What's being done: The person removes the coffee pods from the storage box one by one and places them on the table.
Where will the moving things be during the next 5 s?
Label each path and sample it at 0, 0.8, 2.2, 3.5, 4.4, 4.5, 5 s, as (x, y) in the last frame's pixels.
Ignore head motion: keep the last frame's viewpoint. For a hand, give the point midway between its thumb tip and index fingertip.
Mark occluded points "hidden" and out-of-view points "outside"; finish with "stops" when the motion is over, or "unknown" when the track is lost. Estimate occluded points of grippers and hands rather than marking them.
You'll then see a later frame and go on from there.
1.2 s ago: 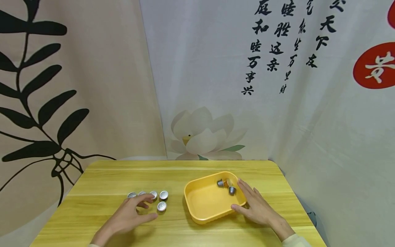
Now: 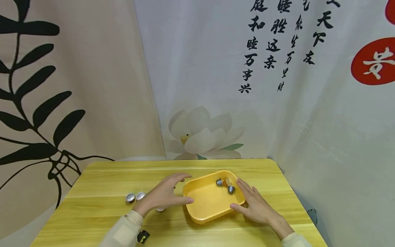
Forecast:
dark coffee pod with silver lid: (219, 183) (219, 183) (219, 183) (216, 192) (214, 189) (214, 188) (210, 187)
left hand: (190, 187) (212, 181) (219, 184) (217, 195) (215, 191) (214, 190) (210, 189)

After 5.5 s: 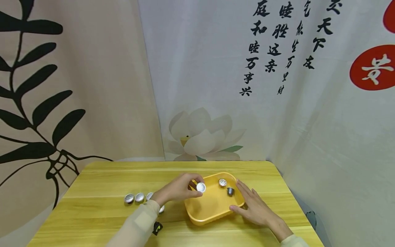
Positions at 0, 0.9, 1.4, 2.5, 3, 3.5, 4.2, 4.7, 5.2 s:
dark coffee pod with silver lid: (201, 187) (170, 193) (152, 198) (146, 209) (147, 209) stops
left hand: (200, 190) (170, 195) (153, 198) (146, 211) (147, 210) (148, 209) (149, 209) (148, 209) (141, 210)

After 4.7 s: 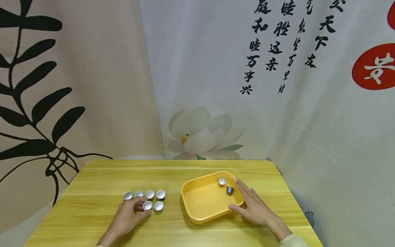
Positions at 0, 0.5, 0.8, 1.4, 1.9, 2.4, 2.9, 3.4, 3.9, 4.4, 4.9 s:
left hand: (147, 207) (141, 208) (139, 209) (157, 193) (176, 187) (196, 186) (210, 184) (220, 185) (225, 186) (229, 189) (228, 193)

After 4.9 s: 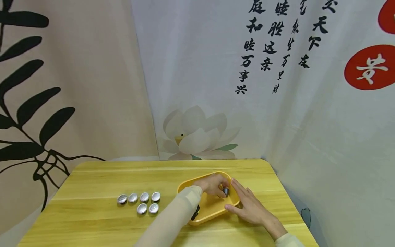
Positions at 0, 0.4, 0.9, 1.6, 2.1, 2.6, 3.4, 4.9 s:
dark coffee pod with silver lid: (226, 192) (226, 195) (225, 196) (222, 189) (217, 180) (215, 176) (197, 176) (131, 189)
left hand: (224, 194) (223, 196) (223, 198) (219, 191) (216, 184) (215, 178) (197, 177) (133, 189)

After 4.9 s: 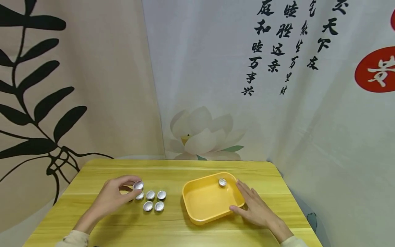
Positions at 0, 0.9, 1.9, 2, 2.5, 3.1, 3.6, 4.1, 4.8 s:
dark coffee pod with silver lid: (138, 186) (133, 204) (136, 207) stops
left hand: (140, 186) (133, 206) (137, 208) (137, 208) (137, 207) (136, 207) (133, 209) (130, 205) (151, 195)

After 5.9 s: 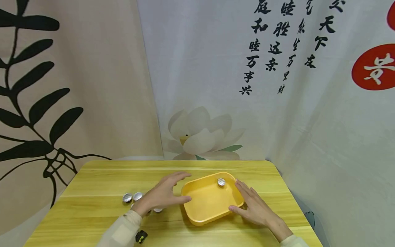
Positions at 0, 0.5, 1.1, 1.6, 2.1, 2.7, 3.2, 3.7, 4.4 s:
copper-gold coffee pod: (221, 183) (221, 183) (221, 183) (221, 183) (221, 183) (221, 186) (223, 189) (224, 192) (223, 194)
left hand: (189, 186) (205, 185) (216, 183) (219, 184) (220, 186) (219, 189) (221, 190) (221, 193) (218, 196)

